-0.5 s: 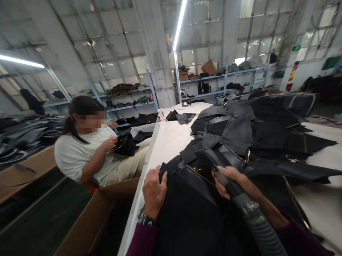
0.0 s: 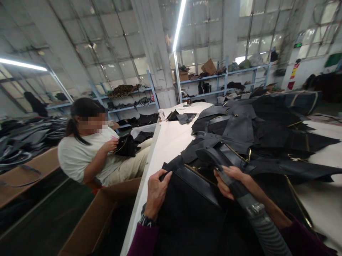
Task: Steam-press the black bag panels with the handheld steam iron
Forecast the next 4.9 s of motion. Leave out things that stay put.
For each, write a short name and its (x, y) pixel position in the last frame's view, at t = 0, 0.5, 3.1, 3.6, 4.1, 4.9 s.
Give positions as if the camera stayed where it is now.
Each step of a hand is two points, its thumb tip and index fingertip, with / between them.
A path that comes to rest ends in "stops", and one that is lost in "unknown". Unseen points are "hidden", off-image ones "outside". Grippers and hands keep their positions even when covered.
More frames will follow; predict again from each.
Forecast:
black handheld steam iron: (223, 171) (221, 170) hidden hidden outside hidden
black bag panel with gold zipper: (191, 213) hidden outside outside outside outside

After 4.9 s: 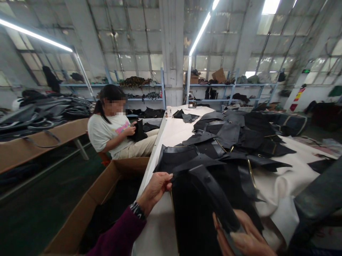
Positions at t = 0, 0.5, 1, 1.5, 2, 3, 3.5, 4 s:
black handheld steam iron: (218, 201) (230, 202) (260, 220) (274, 229) (236, 203) (218, 174) (207, 174) (213, 167)
black bag panel with gold zipper: (198, 210) (190, 202) (206, 209) (210, 210) (205, 207) (202, 192) (190, 184) (196, 185)
left hand: (175, 175)/(166, 181) (165, 178)/(160, 188) (195, 198)/(198, 189) (202, 189)/(207, 180) (199, 190)/(203, 182) (196, 190)/(202, 182) stops
right hand: (232, 236)/(214, 228) (243, 231)/(226, 224) (279, 250)/(256, 244) outside (243, 216)/(235, 222) (217, 177)/(215, 185) (203, 174)/(204, 181) (210, 167)/(209, 175)

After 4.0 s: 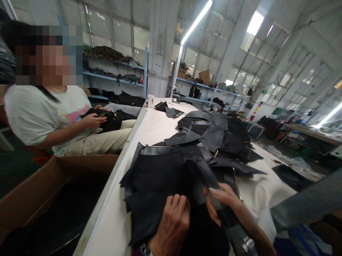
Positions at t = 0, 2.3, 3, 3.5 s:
black handheld steam iron: (212, 186) (209, 213) (234, 223) (246, 245)
black bag panel with gold zipper: (182, 203) (178, 223) (186, 228) (187, 249)
left hand: (181, 209)/(188, 201) (183, 186)/(183, 184) (182, 204)/(184, 201) (158, 236)/(168, 224)
right hand: (210, 187)/(205, 195) (222, 234)/(210, 235) (244, 250)/(228, 242) outside

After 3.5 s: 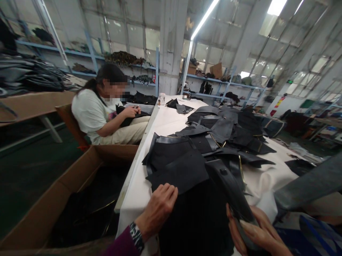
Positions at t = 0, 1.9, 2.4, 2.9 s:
black handheld steam iron: (234, 196) hidden hidden (176, 211)
black bag panel with gold zipper: (192, 206) (191, 208) (197, 203) (201, 201)
left hand: (171, 196)/(179, 190) (153, 191)/(155, 187) (153, 190)/(155, 189) (155, 192)/(158, 191)

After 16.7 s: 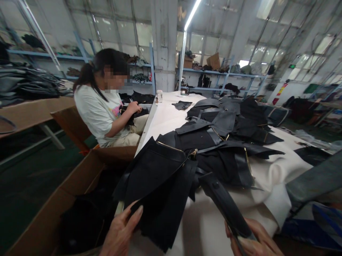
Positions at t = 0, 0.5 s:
left hand: (139, 207)/(143, 205) (185, 169)/(183, 165)

